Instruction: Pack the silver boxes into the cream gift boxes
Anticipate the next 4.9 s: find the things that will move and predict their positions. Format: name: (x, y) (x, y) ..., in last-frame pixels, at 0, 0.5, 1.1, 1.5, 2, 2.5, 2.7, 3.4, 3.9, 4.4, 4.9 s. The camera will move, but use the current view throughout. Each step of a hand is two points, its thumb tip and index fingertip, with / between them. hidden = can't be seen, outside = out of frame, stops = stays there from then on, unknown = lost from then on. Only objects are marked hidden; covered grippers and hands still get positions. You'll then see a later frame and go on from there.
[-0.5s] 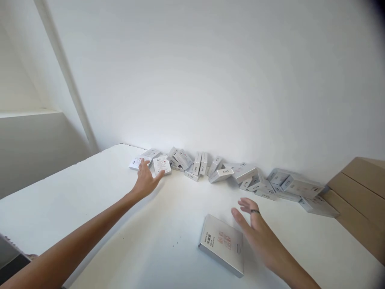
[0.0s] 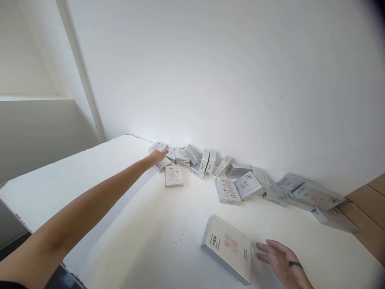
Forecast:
silver box with printed label: hidden (189, 159) (193, 160) (179, 169) (185, 192) (208, 227) (213, 251) (195, 274) (178, 259) stops
silver box with red lettering: hidden hidden (259, 179) (261, 194) (255, 222) (276, 259) (281, 266) (276, 240) stops
silver box with red lettering: hidden hidden hidden hidden hidden (259, 183) (259, 183) (260, 183) (303, 216) (277, 197) (277, 197)
left hand: (167, 152)/(163, 152) (196, 166)/(193, 165) (197, 166)/(187, 157) (182, 182)/(174, 160) (182, 208)/(185, 184) (199, 223)/(204, 205) (203, 248)/(213, 217) (191, 258)/(178, 255) (241, 170)/(225, 151) (205, 159)/(199, 151) (207, 175)/(202, 172)
right hand: (271, 241)/(266, 241) (252, 207)/(260, 208) (250, 184)/(259, 183) (257, 182)/(265, 186) (261, 208)/(266, 218) (269, 240)/(277, 224) (271, 245)/(278, 225) (256, 176)/(265, 175) (313, 205)/(309, 210) (312, 235)/(311, 241) (250, 192)/(257, 191)

